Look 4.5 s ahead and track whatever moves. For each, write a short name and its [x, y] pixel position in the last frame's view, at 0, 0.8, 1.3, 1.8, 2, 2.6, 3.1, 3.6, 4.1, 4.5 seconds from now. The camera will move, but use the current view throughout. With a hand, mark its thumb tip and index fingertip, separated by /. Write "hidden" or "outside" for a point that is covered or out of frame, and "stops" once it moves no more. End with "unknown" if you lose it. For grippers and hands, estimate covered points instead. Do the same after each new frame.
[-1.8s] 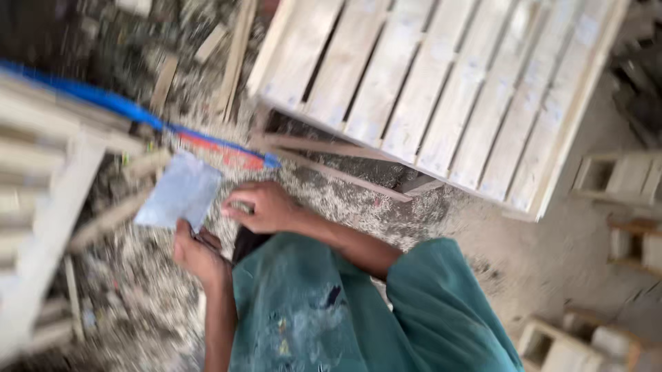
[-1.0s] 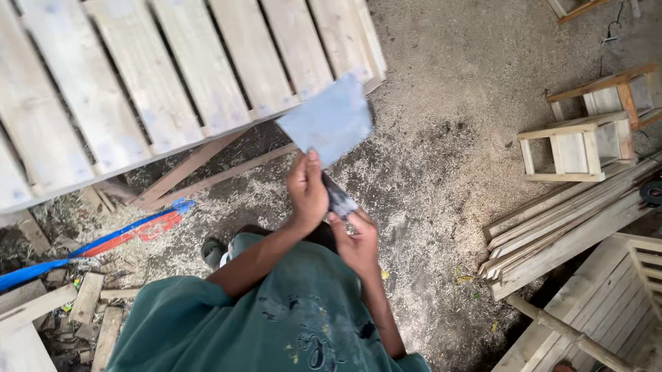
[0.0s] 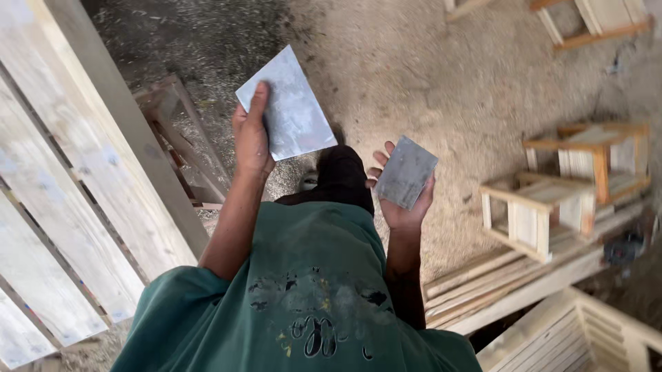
large metal putty plate: [289, 105] outside outside outside hidden hidden hidden outside outside outside
small metal scraper plate: [405, 173] outside outside hidden hidden hidden outside outside hidden hidden
left hand: [260, 87]/[274, 89] outside outside unknown
right hand: [438, 171]/[394, 143] outside outside unknown

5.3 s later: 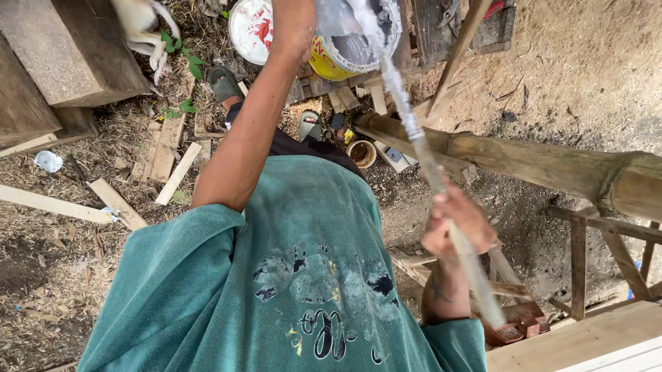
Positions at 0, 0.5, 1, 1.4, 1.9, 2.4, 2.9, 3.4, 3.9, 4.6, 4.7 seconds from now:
large metal putty plate: [333, 12] [332, 11] [343, 10] [304, 12] [209, 37] [186, 86] [212, 73] [197, 65] [254, 27] outside outside
small metal scraper plate: hidden hidden hidden hidden [242, 4] [261, 55] [251, 48] [230, 39] [291, 2] outside outside
wooden stirring stick: [422, 150] [393, 165] [444, 189] [482, 170] [409, 68] [409, 68] [409, 68] [409, 68] [406, 48] [426, 103] [443, 110]
left hand: outside outside outside/[324, 2] outside [168, 18]/[198, 20] [160, 70]/[184, 80] [185, 52]/[212, 65] [182, 42]/[199, 46] [230, 1]/[250, 6] outside outside
right hand: [429, 210]/[434, 197] [400, 226]/[393, 218] [469, 266]/[469, 257] [521, 227]/[543, 220] [311, 84]/[304, 81] [271, 57]/[275, 54] [256, 53]/[253, 55] [341, 95]/[356, 92] [395, 47]/[396, 42] [461, 143]/[453, 129] [485, 160]/[478, 143]

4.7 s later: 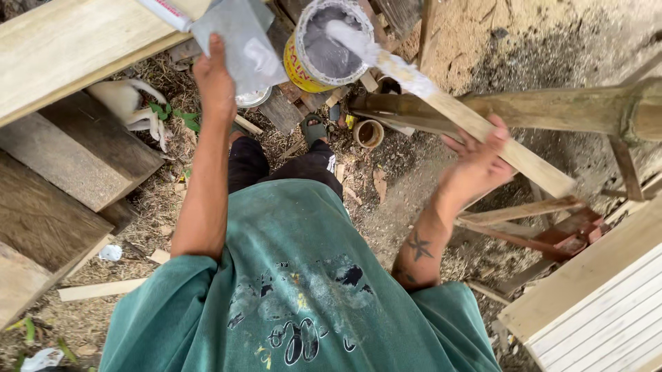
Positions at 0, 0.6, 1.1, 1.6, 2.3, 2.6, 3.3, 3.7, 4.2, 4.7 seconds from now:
large metal putty plate: [240, 45] [313, 16] [299, 10] [299, 4] [213, 56] [215, 120] [151, 143] [161, 143] [164, 140] [168, 139]
small metal scraper plate: [261, 12] hidden hidden outside [233, 16] [222, 57] [270, 81] [268, 90] [270, 96] [276, 93]
wooden stirring stick: [447, 105] [474, 122] [476, 129] [485, 121] [400, 66] stops
left hand: [215, 38]/[233, 59] [286, 4]/[308, 22] outside/[291, 25] outside/[293, 15] [183, 54]/[209, 55] [189, 109]/[203, 102] [121, 142]/[140, 132] [133, 140]/[152, 133] [137, 138]/[158, 132] [140, 135]/[162, 131]
right hand: [502, 133]/[489, 116] [571, 180]/[563, 157] [566, 190]/[552, 165] [604, 194]/[587, 160] [386, 95]/[386, 93] [246, 94]/[256, 98] [272, 85]/[275, 75] [271, 93]/[270, 83] [272, 98]/[276, 89] [277, 95]/[284, 88]

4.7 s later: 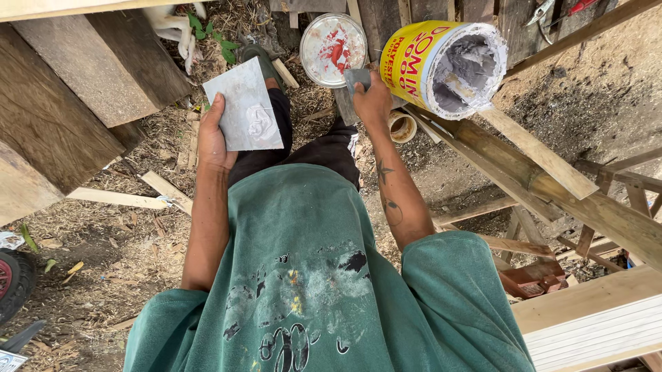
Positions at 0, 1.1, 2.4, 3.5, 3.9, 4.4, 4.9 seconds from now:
large metal putty plate: [243, 106] [277, 73] [477, 299] outside outside outside outside
small metal scraper plate: [357, 81] [326, 111] [473, 345] outside outside outside outside
left hand: [217, 95]/[237, 93] [256, 65]/[269, 69] [488, 302]/[476, 288] outside/[517, 368] outside outside outside
right hand: [357, 84]/[366, 78] [323, 114]/[322, 101] [475, 347]/[481, 347] outside outside outside outside

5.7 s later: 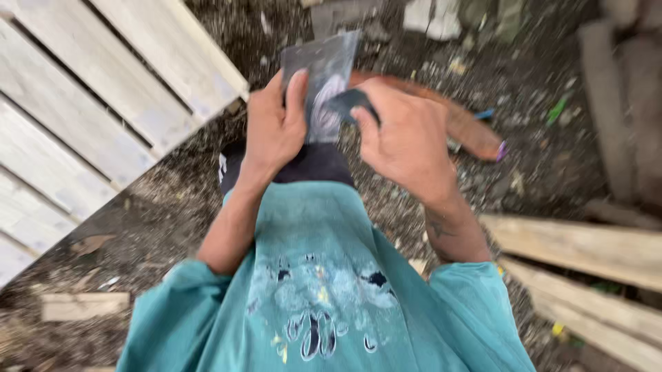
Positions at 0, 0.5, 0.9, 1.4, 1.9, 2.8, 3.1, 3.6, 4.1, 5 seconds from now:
large metal putty plate: [318, 85] [241, 8] outside outside outside outside outside outside outside outside
small metal scraper plate: [350, 105] outside outside outside outside outside outside outside outside outside
left hand: [306, 72]/[315, 71] [211, 4]/outside outside outside outside outside outside outside outside outside
right hand: [362, 110]/[364, 92] [294, 3]/outside outside outside outside outside outside outside outside outside

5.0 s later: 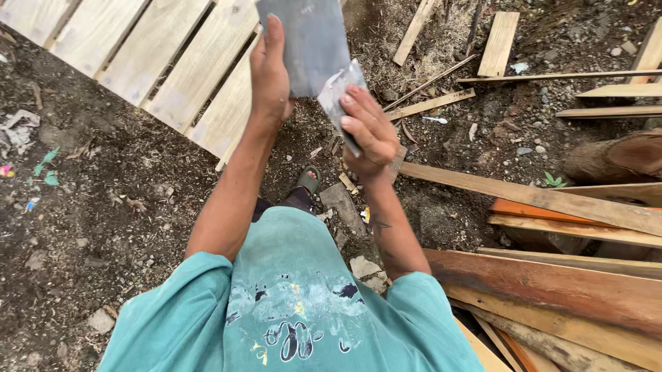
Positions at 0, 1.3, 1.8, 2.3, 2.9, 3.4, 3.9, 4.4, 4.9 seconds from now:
large metal putty plate: [308, 43] [286, 100] [187, 113] [156, 127] [155, 134] [113, 131] [110, 130] [113, 127] [91, 148]
small metal scraper plate: [344, 101] [333, 126] [322, 137] [251, 176] [238, 181] [243, 168] [251, 178] [269, 152] hidden
left hand: [270, 24]/[300, 28] [260, 90]/[275, 92] [136, 92]/[151, 89] [125, 113]/[144, 105] [125, 124]/[141, 119] [84, 126]/[102, 120] [87, 130]/[102, 122] [89, 129]/[100, 118] [69, 141]/[79, 132]
right hand: [344, 114]/[342, 114] [333, 141]/[316, 132] [324, 146]/[325, 129] [254, 181]/[255, 170] [241, 185]/[242, 181] [244, 172]/[248, 164] [255, 184]/[257, 177] [270, 159]/[274, 152] unknown

